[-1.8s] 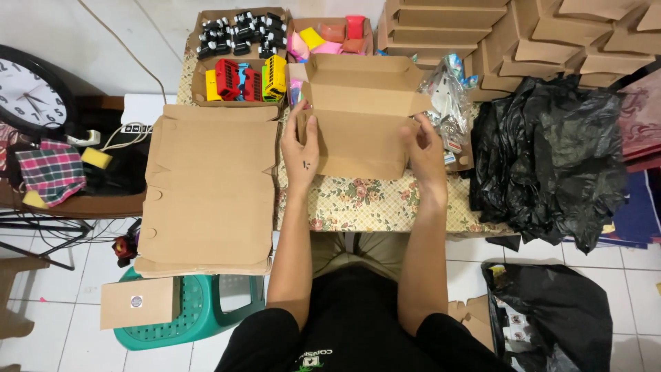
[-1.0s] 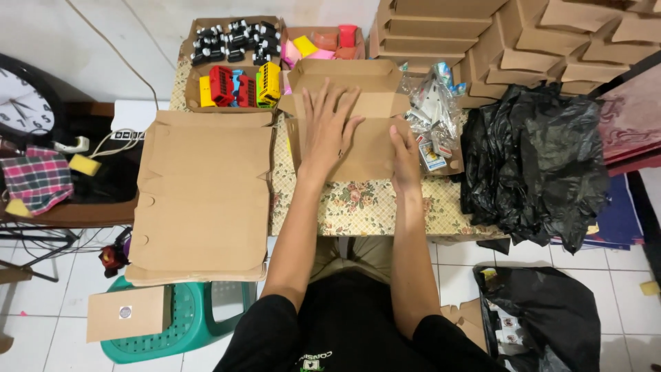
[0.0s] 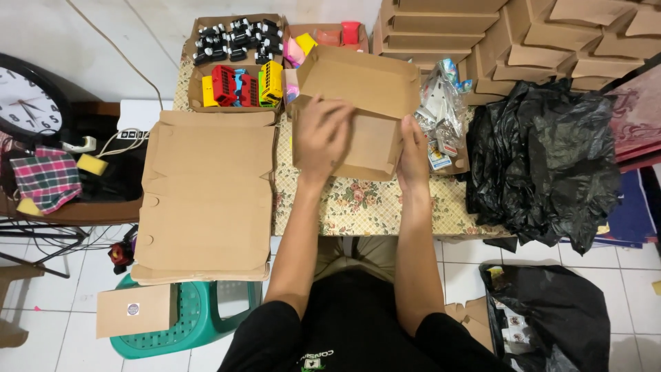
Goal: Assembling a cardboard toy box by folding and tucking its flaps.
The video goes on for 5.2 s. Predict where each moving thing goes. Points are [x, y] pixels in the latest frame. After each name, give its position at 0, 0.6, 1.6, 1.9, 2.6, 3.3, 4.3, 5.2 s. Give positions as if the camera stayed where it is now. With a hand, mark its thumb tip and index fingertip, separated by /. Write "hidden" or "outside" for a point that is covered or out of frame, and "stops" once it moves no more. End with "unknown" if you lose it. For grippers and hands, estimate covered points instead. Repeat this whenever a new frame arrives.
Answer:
brown cardboard box with hinged lid: [356, 112] [362, 107] [363, 109] [356, 115] [350, 115] [349, 112] [332, 78] [328, 60]
left hand: [348, 114]/[354, 108] [305, 106]/[307, 99] [304, 118]/[314, 106] [305, 114]/[303, 95] [304, 117]/[304, 108] [306, 113]/[275, 89] [386, 104]/[383, 72] [368, 80]/[350, 55]
right hand: [408, 119]/[400, 109] [414, 118]/[409, 107] [411, 112]/[414, 99] [404, 115]/[409, 101] [394, 121]/[403, 107] [393, 120]/[398, 110] [383, 89]/[386, 78] [384, 81]/[379, 74]

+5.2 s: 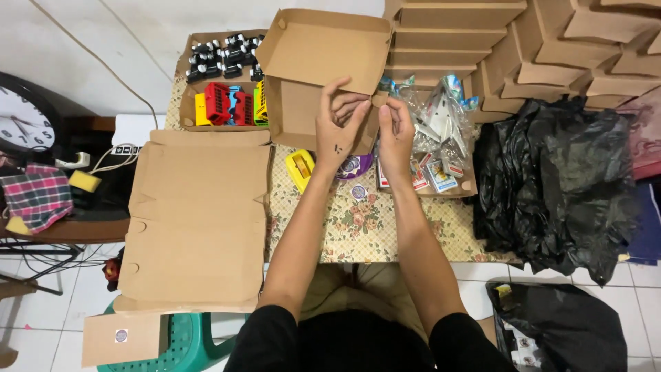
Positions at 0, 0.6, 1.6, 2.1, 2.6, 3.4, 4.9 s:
brown cardboard box with hinged lid: [324, 83] [326, 84] [331, 81] [326, 81] [324, 86] [350, 103] [411, 108]
left hand: [367, 103]/[348, 77] [368, 103]/[365, 93] [376, 110]/[376, 103] [371, 106]/[368, 96] [368, 106]/[368, 103] [374, 119]/[386, 109] [354, 116]/[364, 103]
right hand: [384, 104]/[379, 97] [380, 105]/[377, 99] [379, 107]/[379, 106] [388, 108]/[376, 115] [382, 105]/[380, 102] [407, 109]/[406, 99] [369, 121]/[358, 105]

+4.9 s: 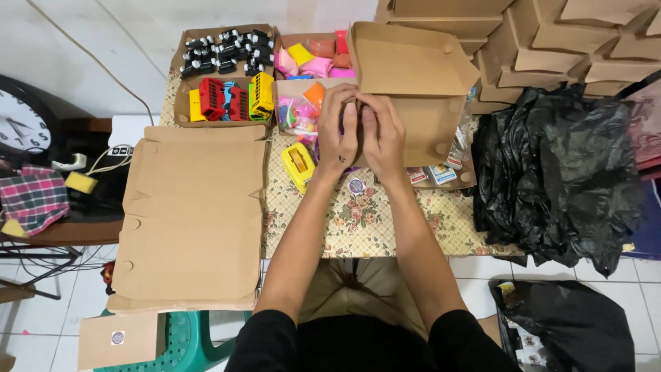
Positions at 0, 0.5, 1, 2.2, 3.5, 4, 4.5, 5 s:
brown cardboard box with hinged lid: [409, 95] [417, 100] [419, 103] [418, 103] [419, 101] [409, 95] [400, 93] [393, 90]
left hand: [351, 105]/[361, 92] [360, 99]/[353, 95] [355, 95]/[350, 88] [361, 96]/[355, 95] [349, 98]/[363, 100] [349, 93]/[358, 87] [338, 94]/[349, 94] [331, 92]/[337, 86]
right hand: [367, 109]/[355, 93] [373, 106]/[376, 97] [375, 104]/[377, 96] [370, 103]/[372, 92] [367, 106]/[370, 91] [358, 110]/[364, 100] [353, 113]/[354, 99] [347, 119]/[337, 104]

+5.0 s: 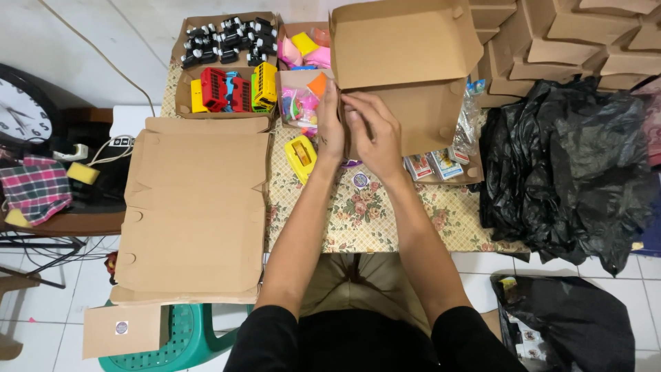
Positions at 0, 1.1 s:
brown cardboard box with hinged lid: [401, 81] [367, 90]
left hand: [336, 83]/[342, 77] [312, 90]/[317, 88]
right hand: [353, 111]/[342, 96] [417, 89]/[411, 92]

